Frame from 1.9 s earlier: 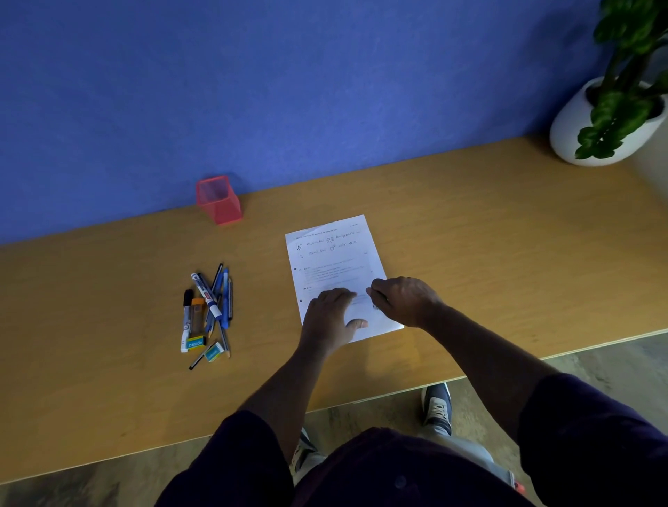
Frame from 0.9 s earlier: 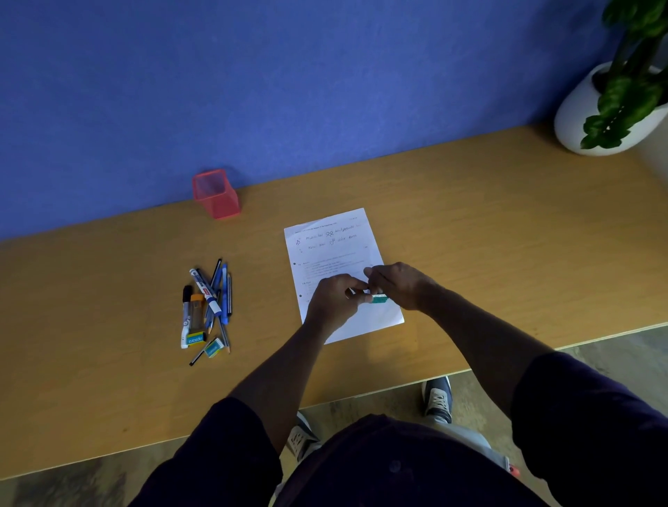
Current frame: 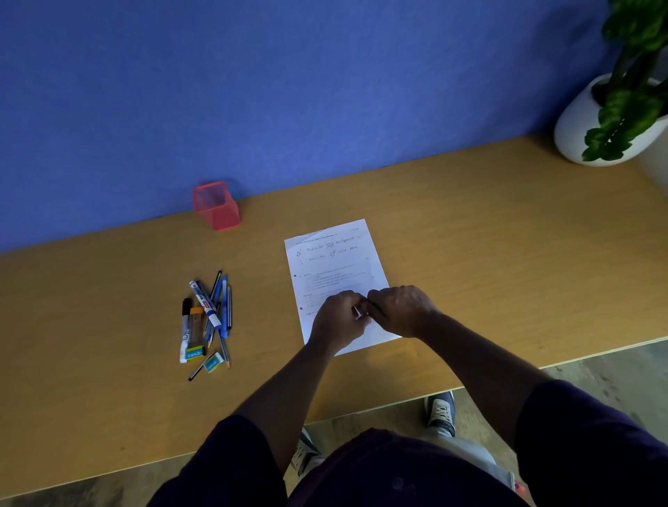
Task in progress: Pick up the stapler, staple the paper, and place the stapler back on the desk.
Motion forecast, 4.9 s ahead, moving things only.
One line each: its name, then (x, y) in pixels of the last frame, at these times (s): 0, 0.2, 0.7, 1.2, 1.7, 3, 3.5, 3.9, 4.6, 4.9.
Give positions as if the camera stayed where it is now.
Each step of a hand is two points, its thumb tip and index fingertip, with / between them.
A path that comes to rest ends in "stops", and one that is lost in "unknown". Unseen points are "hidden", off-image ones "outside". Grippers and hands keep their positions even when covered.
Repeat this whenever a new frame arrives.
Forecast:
green self-inking stamp: hidden hidden (379, 308) (377, 305) (379, 306) (367, 302) hidden hidden hidden hidden
right hand: (365, 301)/(377, 302) (366, 298)/(374, 297) (367, 304)/(378, 306) (366, 304)/(379, 313) (368, 300)/(380, 309) (362, 281)/(379, 291) (359, 286)/(382, 307) (368, 298)/(386, 312) (365, 300)/(383, 313) (374, 305)/(386, 314)

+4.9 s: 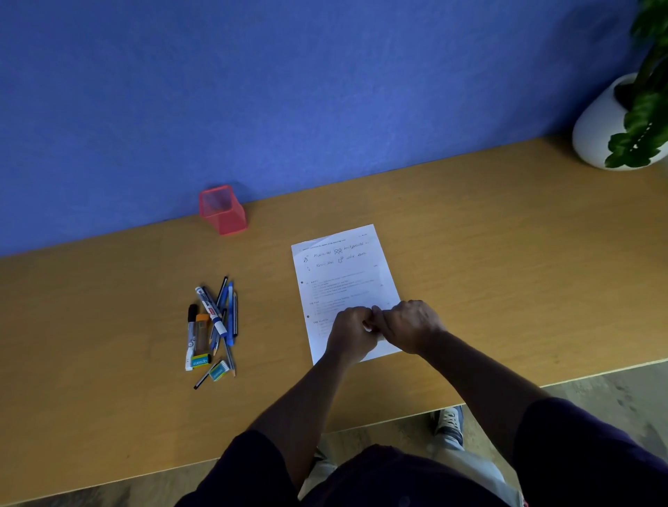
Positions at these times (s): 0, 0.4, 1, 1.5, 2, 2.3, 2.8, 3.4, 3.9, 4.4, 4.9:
green self-inking stamp: hidden hidden hidden hidden (382, 268) (391, 246) (422, 207) (440, 180) (442, 172) stops
left hand: (386, 332)/(379, 327) (383, 328)/(377, 326) (383, 329)/(378, 326) (384, 330)/(379, 326) (390, 274)/(384, 269) (385, 254)/(391, 246) (423, 231)/(427, 212) (445, 217)/(439, 182) (450, 203)/(441, 173) (424, 232)/(423, 204) (391, 272)/(382, 241)
right hand: (383, 315)/(396, 325) (377, 307)/(398, 329) (380, 305)/(399, 327) (375, 316)/(384, 316) (384, 254)/(392, 269) (399, 251)/(391, 250) (425, 213)/(435, 205) (448, 184)/(450, 180) (451, 179)/(450, 177) (433, 214)/(441, 198) (397, 271)/(401, 251)

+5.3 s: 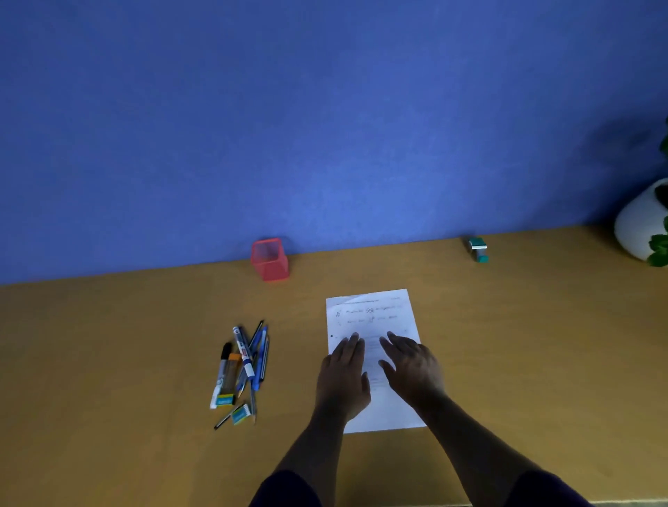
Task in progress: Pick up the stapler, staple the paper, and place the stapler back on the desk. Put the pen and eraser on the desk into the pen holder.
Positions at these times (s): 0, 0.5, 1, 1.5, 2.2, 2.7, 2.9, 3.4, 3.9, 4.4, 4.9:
white marker with blue cap: (243, 352) (243, 352) (243, 352) (248, 342) (240, 305) (255, 254) (259, 239) (266, 237) (279, 260) stops
light blue pen: (260, 359) (260, 359) (260, 359) (260, 359) (268, 358) (268, 358) (269, 359) (286, 251) (281, 246) (275, 245) (275, 245)
black striped pencil: (265, 359) (265, 359) hidden hidden hidden hidden (305, 346) (310, 361) stops
left hand: (367, 375)/(361, 338) (343, 396)/(338, 363) (254, 371)/(250, 354) (250, 363)/(240, 355) (233, 308)/(232, 305) (247, 241)/(240, 245) (252, 231)/(248, 234) (259, 233)/(259, 233) (267, 253)/(269, 248) (267, 258)/(265, 247) (268, 323)/(264, 328)
right hand: (385, 372)/(387, 348) (369, 382)/(372, 372) (289, 376)/(281, 357) (260, 367)/(255, 358) (261, 353)/(270, 351) (261, 357)/(270, 351) (255, 356)/(267, 353) (290, 252)/(295, 252) (283, 244)/(283, 241) (301, 279)/(297, 277) (317, 361)/(305, 349)

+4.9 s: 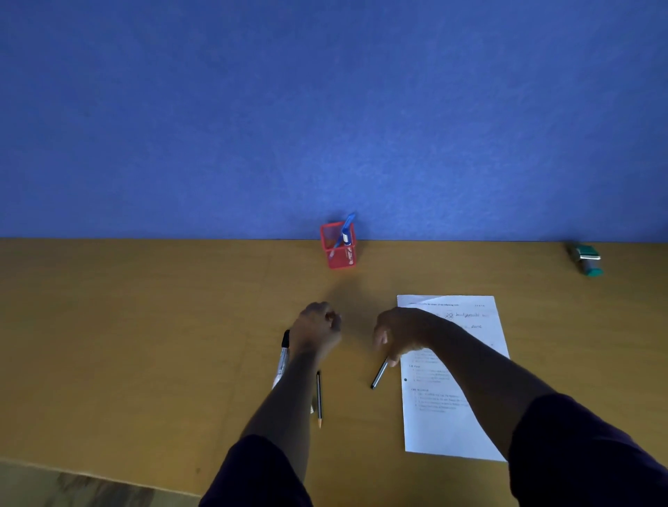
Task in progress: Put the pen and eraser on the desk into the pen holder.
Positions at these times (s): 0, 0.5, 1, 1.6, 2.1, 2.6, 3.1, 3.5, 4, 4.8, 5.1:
white marker with black cap: (282, 359) (282, 359) (282, 359) (282, 359) (283, 342) (294, 340) (307, 318) (328, 246) (345, 229) (348, 228) (337, 237)
pen with dark blue cap: (315, 335) (315, 335) (321, 340) (317, 338) (277, 333) (282, 330) (298, 313) (298, 239) (312, 219) (320, 226) (319, 224)
black striped pencil: (382, 370) (368, 375) (353, 360) (348, 367) (343, 365) (349, 367) (355, 369) stops
left hand: (338, 316)/(333, 320) (317, 347)/(310, 347) (324, 352)/(308, 351) (318, 350)/(313, 351) (290, 348)/(279, 347) (303, 352)/(291, 349) (303, 320)/(289, 335) (304, 242)/(304, 258) (316, 219)/(316, 213) (321, 225)/(319, 224) (330, 232)/(321, 227)
right hand: (394, 366)/(378, 351) (382, 369)/(375, 369) (366, 365)/(360, 359) (357, 372)/(354, 362) (340, 366)/(342, 354) (309, 362)/(297, 360) (302, 316)/(308, 320) (334, 235)/(341, 239) (349, 213)/(354, 217) (351, 217)/(356, 217) (349, 230)/(345, 228)

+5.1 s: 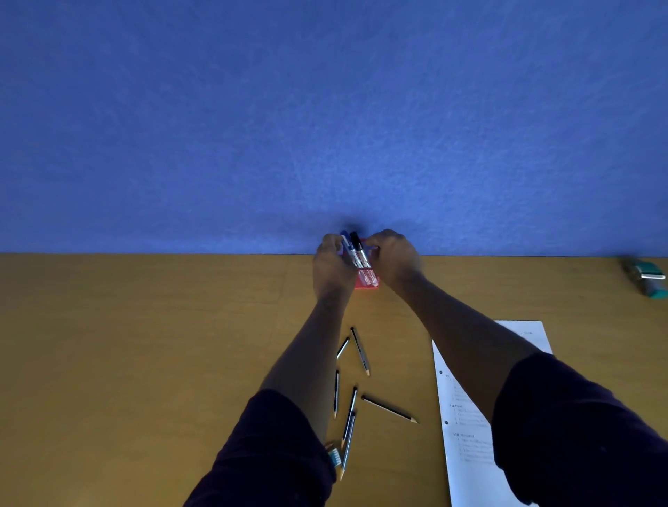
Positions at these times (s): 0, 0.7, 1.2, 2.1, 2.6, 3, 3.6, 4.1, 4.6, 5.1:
black striped pencil: (341, 350) (341, 350) (341, 350) (341, 350) (342, 354) (343, 359) (343, 360) (343, 351) (341, 355) (353, 345)
short black striped pencil: (336, 393) (336, 393) (336, 393) (336, 393) (336, 393) (336, 393) hidden hidden (355, 379) (359, 350)
black striped pencil: (350, 415) (350, 415) (350, 415) (350, 415) (350, 415) (350, 415) (350, 415) (342, 403) (349, 399) (349, 399)
left hand: (355, 251)/(344, 246) (343, 273)/(335, 263) (343, 300)/(344, 255) (345, 303)/(345, 274) (337, 365)/(329, 366) (323, 366)/(323, 367) (325, 372)/(325, 372) (333, 365)/(328, 361) (329, 358)/(328, 353) (350, 329)/(347, 330)
right hand: (376, 248)/(371, 245) (379, 278)/(379, 258) (380, 299)/(362, 267) (392, 303)/(369, 269) (378, 370)/(359, 364) (375, 383)/(354, 370) (359, 393)/(330, 381) (366, 387)/(345, 372) (366, 380)/(355, 368) (356, 340)/(358, 341)

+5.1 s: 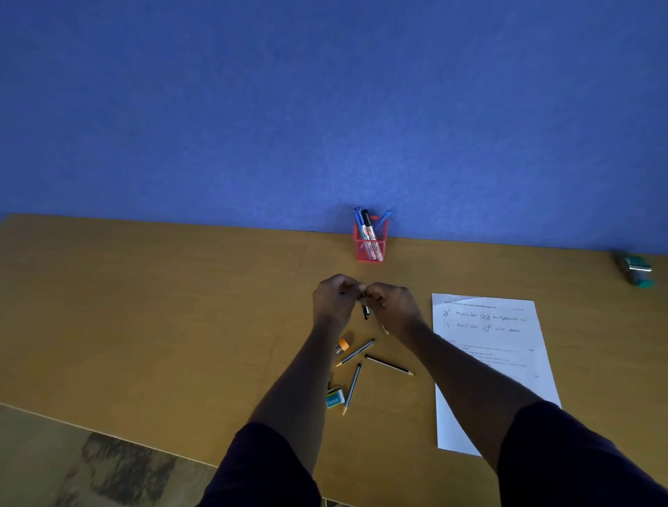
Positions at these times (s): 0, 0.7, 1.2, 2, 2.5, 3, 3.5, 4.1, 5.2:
black striped pencil: (389, 365) (389, 365) (389, 365) (389, 365) (389, 365) (389, 365) (389, 358) (393, 232) hidden
black striped pencil: (382, 324) (378, 304) (392, 248) (373, 221) hidden hidden hidden hidden hidden
black striped pencil: (363, 304) (358, 225) (358, 226) hidden hidden hidden hidden hidden hidden
black striped pencil: (356, 352) (356, 352) (356, 352) (356, 352) (356, 352) (357, 352) (362, 358) (371, 277) hidden
left hand: (361, 288)/(359, 290) (350, 212)/(351, 212) (349, 213)/(351, 213) (355, 232)/(356, 228) (356, 255)/(353, 256) (366, 357)/(353, 333) (361, 367)/(354, 347) (370, 279)/(365, 282) (365, 226)/(356, 229)
right hand: (366, 298)/(367, 300) (380, 319)/(390, 310) (391, 257)/(388, 258) (372, 228)/(372, 236) (371, 277)/(375, 278) (390, 377)/(396, 365) (398, 366)/(397, 358) (387, 234)/(388, 238) (382, 234)/(376, 228)

